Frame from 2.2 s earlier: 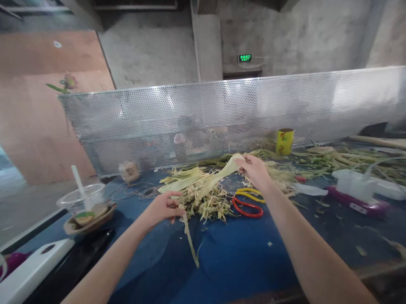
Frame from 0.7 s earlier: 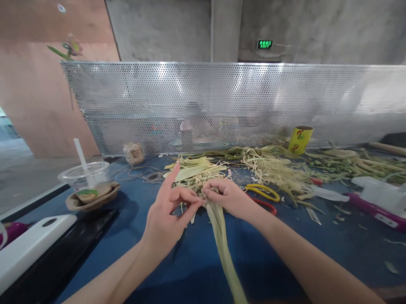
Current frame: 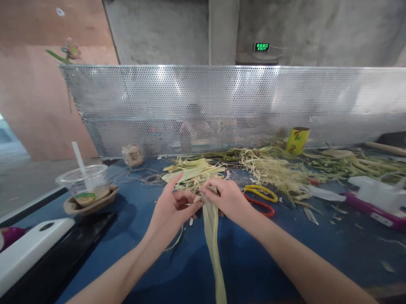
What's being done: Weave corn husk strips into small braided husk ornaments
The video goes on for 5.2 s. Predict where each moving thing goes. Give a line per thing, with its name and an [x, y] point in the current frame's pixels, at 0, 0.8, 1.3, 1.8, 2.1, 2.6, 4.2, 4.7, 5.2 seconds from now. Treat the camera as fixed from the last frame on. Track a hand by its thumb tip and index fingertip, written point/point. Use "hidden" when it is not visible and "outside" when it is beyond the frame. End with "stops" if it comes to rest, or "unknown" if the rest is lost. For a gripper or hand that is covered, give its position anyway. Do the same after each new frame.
pale green corn husk (leaf and strip bunch): [213, 238] [218, 239] [244, 187] [244, 181] [228, 215] [216, 243] [214, 246] [236, 190] [241, 179]
narrow corn husk strip: hidden hidden hidden [165, 274] [199, 238] stops
left hand: [205, 201]/[183, 173] [202, 199]/[172, 163] unknown
right hand: [202, 190]/[203, 198] [206, 182]/[207, 191] [250, 152]/[247, 159] [260, 155]/[256, 163] [230, 166]/[229, 171] [203, 189]/[210, 196] [202, 194]/[214, 202] [242, 158]/[245, 167] [254, 155]/[253, 157]

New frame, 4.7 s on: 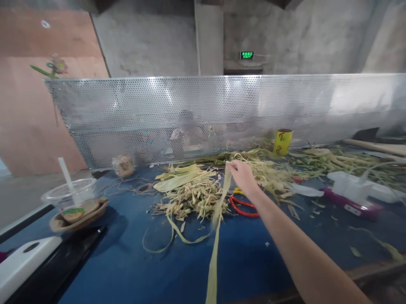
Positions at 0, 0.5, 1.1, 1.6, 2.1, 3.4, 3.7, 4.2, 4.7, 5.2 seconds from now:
pale green corn husk (leaf and strip bunch): [223, 194] [230, 183] [217, 237] [209, 253] [199, 249] [229, 191] [234, 206] [211, 206] [194, 191] [173, 230]
long corn husk strip: hidden [150, 274] [167, 259] [167, 259] [167, 259] [167, 259] [167, 259] [167, 259] [167, 259] [163, 260]
right hand: [228, 163]/[230, 171] [239, 160]/[239, 162] [196, 195]/[201, 197] [197, 210]/[201, 214] [192, 200]/[196, 207] [233, 165]/[233, 165] [225, 166]/[224, 167] [219, 170]/[217, 173] [193, 163]/[195, 163] [166, 205]/[165, 208]

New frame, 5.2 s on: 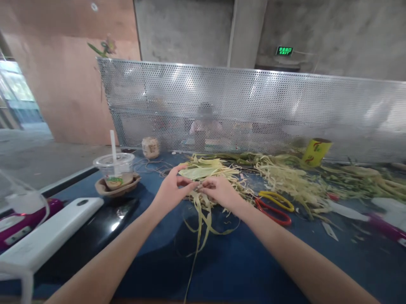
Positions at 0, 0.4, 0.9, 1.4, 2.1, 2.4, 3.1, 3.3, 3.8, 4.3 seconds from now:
pale green corn husk (leaf and strip bunch): [206, 215] [214, 221] [218, 226] [214, 226] [221, 224] [221, 219] [226, 222] [227, 221] [231, 224] [227, 226]
thin corn husk strip: [189, 226] [189, 226] [189, 226] [189, 226] [189, 226] [189, 226] [189, 226] [203, 230] [204, 189] [207, 201]
left hand: [197, 183]/[186, 166] [194, 191]/[184, 169] [199, 184]/[191, 167] [202, 189]/[192, 170] [213, 192]/[203, 175] [207, 187]/[199, 173] [186, 194]/[186, 170] [188, 193]/[189, 170] [186, 170]/[179, 157] [188, 172]/[188, 163]
right hand: [200, 190]/[199, 193] [203, 195]/[204, 196] [205, 193]/[209, 187] [209, 191]/[212, 192] [213, 188]/[213, 186] [216, 184]/[221, 181] [215, 192]/[217, 186] [214, 192]/[216, 187] [215, 190]/[215, 188] [211, 195]/[212, 191]

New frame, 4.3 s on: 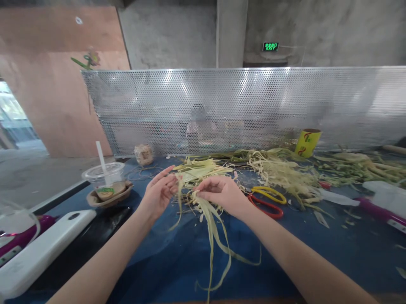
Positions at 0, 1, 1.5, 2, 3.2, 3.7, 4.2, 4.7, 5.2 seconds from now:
pale green corn husk (leaf and strip bunch): [212, 226] [212, 227] [211, 220] [212, 220] [219, 225] [196, 229] [198, 209] [203, 211] [208, 213]
left hand: [175, 177]/[175, 167] [193, 193]/[176, 160] [200, 197]/[182, 166] [201, 198]/[186, 171] [197, 195]/[180, 161] [197, 190]/[183, 164] [195, 188]/[193, 172] [202, 204]/[200, 180] [205, 202]/[201, 184]
right hand: [195, 197]/[197, 193] [195, 193]/[195, 188] [200, 187]/[199, 185] [198, 189]/[194, 186] [194, 196]/[196, 194] [192, 202]/[192, 203] [205, 178]/[202, 178] [204, 182]/[201, 181] [204, 182]/[201, 180]

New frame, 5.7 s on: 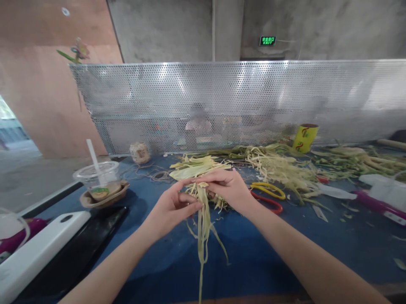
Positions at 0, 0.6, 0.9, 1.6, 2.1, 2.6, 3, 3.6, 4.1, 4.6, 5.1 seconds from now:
pale green corn husk (leaf and strip bunch): [204, 215] [203, 216] [203, 220] [203, 205] [199, 207] [204, 193] [205, 185] [219, 174] [216, 171] [225, 178] [225, 189]
left hand: [204, 203]/[198, 182] [202, 206]/[201, 182] [205, 205]/[203, 183] [209, 219]/[187, 173] [194, 205]/[200, 193] [201, 199]/[199, 199] [188, 193]/[197, 185] [192, 200]/[208, 184] [183, 191]/[180, 161] [155, 163]/[141, 138] [228, 203]/[234, 202]
right hand: [203, 185]/[195, 182] [202, 183]/[199, 183] [200, 186]/[195, 185] [204, 175]/[203, 173] [204, 179]/[199, 176] [210, 175]/[204, 170] [217, 166]/[214, 168] [234, 153]/[233, 151] [240, 150]/[240, 149] [236, 152]/[233, 147] [238, 156]/[234, 151]

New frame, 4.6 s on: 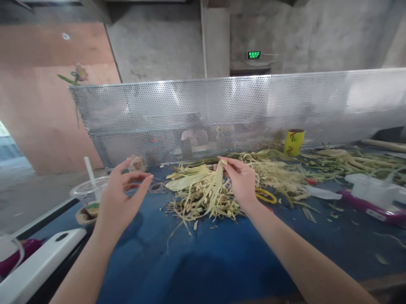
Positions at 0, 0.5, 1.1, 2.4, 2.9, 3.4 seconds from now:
pale green corn husk (leaf and strip bunch): [214, 187] [214, 199] [219, 193] [216, 185] [211, 223] [218, 235]
left hand: [149, 177]/[136, 156] [216, 211]/[223, 210] [210, 203]/[221, 207] [192, 197]/[196, 192] [185, 199]/[184, 185] [185, 201]/[183, 182]
right hand: [223, 163]/[220, 158] [224, 167]/[221, 162] [235, 160]/[232, 155] [239, 158]/[242, 155] [220, 178]/[212, 188] [191, 201]/[192, 223]

